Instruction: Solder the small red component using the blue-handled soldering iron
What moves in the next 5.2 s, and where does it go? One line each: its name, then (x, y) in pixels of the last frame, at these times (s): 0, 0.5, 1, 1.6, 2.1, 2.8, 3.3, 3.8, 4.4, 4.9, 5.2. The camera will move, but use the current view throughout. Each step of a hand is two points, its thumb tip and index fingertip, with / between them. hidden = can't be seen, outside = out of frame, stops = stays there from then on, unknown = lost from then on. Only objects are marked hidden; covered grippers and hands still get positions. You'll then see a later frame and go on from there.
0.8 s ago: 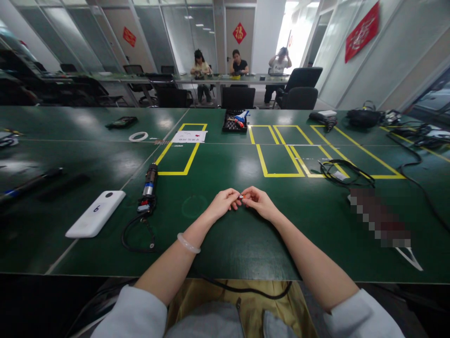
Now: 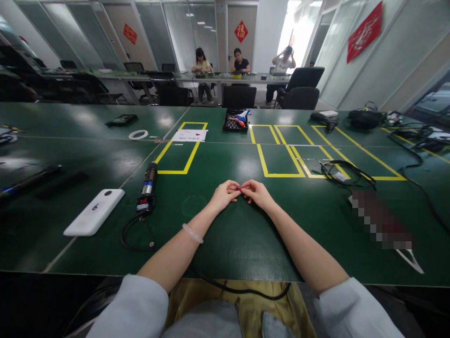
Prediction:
blue and black corded soldering iron: (148, 185) (148, 185) (150, 184) (191, 179) (236, 176) (236, 176) (227, 176) (174, 181) (142, 182) stops
left hand: (242, 193)/(240, 188) (238, 195)/(238, 189) (164, 203)/(150, 187) (198, 199)/(192, 181) (242, 199)/(237, 178) (246, 193)/(237, 177) (232, 195)/(225, 177) (177, 197)/(169, 183) (146, 199)/(136, 193) (211, 182)/(214, 184) (243, 190)/(245, 186)
right hand: (241, 190)/(242, 189) (242, 193)/(242, 189) (243, 193)/(242, 189) (242, 192)/(242, 188) (247, 192)/(245, 188) (249, 195)/(239, 191) (252, 192)/(245, 187) (250, 192)/(243, 192) (249, 193)/(243, 193) (248, 193)/(242, 193) (243, 197)/(241, 192)

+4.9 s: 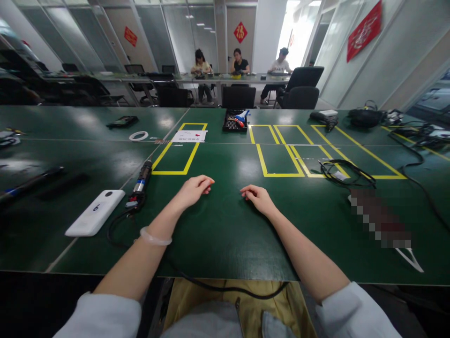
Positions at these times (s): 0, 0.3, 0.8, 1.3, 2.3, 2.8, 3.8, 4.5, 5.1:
blue and black corded soldering iron: (141, 184) (141, 184) (141, 184) (141, 184) (141, 184) (143, 183) (215, 177) (232, 178) (233, 179)
left hand: (210, 182)/(213, 184) (241, 190)/(244, 186) (238, 189)/(238, 194) (240, 194)/(238, 194) (237, 199)/(238, 187) (155, 199)/(143, 185) (222, 198)/(215, 184) (239, 199)/(233, 181) (243, 196)/(233, 180)

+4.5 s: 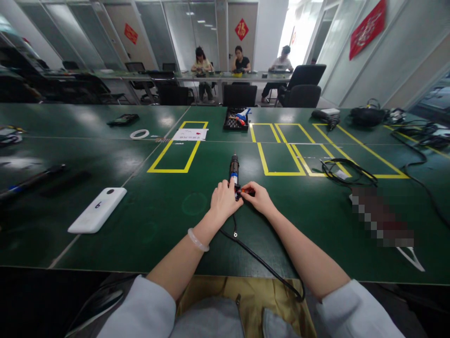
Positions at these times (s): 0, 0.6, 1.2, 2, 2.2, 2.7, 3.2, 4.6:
blue and black corded soldering iron: (233, 177) (234, 177) (224, 175) (147, 182) stops
left hand: (240, 197)/(234, 179) (244, 195)/(234, 178) (227, 194)/(221, 177) (152, 199)/(146, 192) (154, 197)/(148, 196) (231, 183)/(236, 182) (239, 187)/(242, 187) (241, 193)/(238, 193)

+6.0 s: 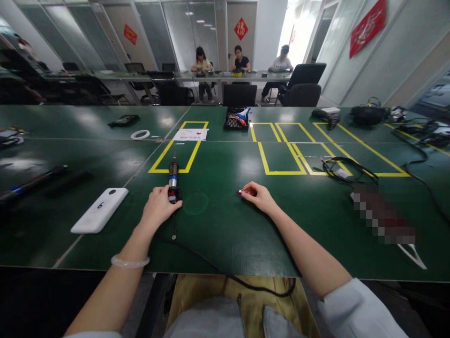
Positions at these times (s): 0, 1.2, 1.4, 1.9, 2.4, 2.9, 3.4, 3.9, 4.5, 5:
blue and black corded soldering iron: (173, 180) (236, 175) (236, 176) (235, 176) (223, 176) (175, 179) (153, 180) stops
left hand: (181, 201)/(172, 190) (241, 199)/(235, 182) (242, 199)/(235, 181) (244, 196)/(234, 179) (228, 195)/(223, 177) (180, 196)/(174, 181) (159, 196)/(151, 186) (192, 184)/(192, 183) (245, 189)/(246, 183) (243, 192)/(242, 190)

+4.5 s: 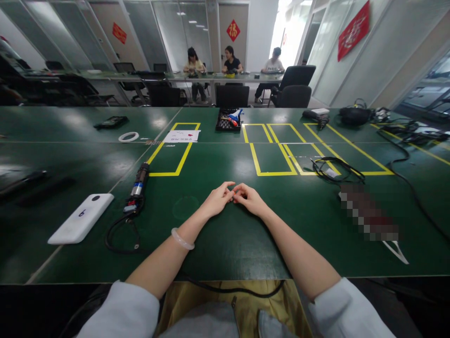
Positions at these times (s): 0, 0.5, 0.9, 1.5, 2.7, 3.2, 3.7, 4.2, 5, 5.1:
blue and black corded soldering iron: (139, 187) (139, 187) (139, 187) (137, 188) (225, 180) (225, 180) (226, 178) (226, 177) (192, 180) (185, 181)
left hand: (234, 193)/(236, 186) (233, 195)/(232, 193) (226, 196)/(227, 184) (147, 205)/(133, 193) (231, 202)/(227, 184) (232, 201)/(227, 182) (235, 195)/(227, 179) (234, 193)/(226, 178) (198, 198)/(191, 182) (188, 199)/(181, 184)

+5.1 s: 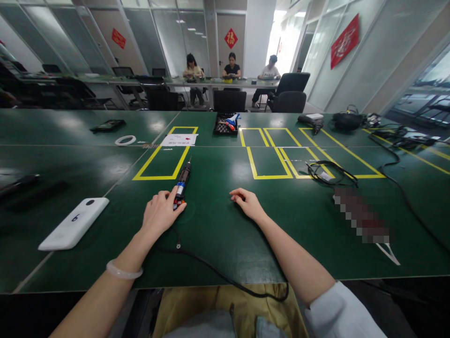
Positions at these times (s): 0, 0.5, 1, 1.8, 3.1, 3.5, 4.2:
blue and black corded soldering iron: (181, 185) (138, 189) (121, 190) stops
left hand: (184, 202)/(177, 187) (141, 208)/(131, 194) (129, 206)/(126, 207) (229, 195)/(232, 191) (229, 200)/(227, 197) (214, 193)/(217, 189) (128, 212)/(119, 205)
right hand: (237, 198)/(230, 195) (236, 198)/(229, 197) (235, 198)/(229, 197) (230, 203)/(227, 198) stops

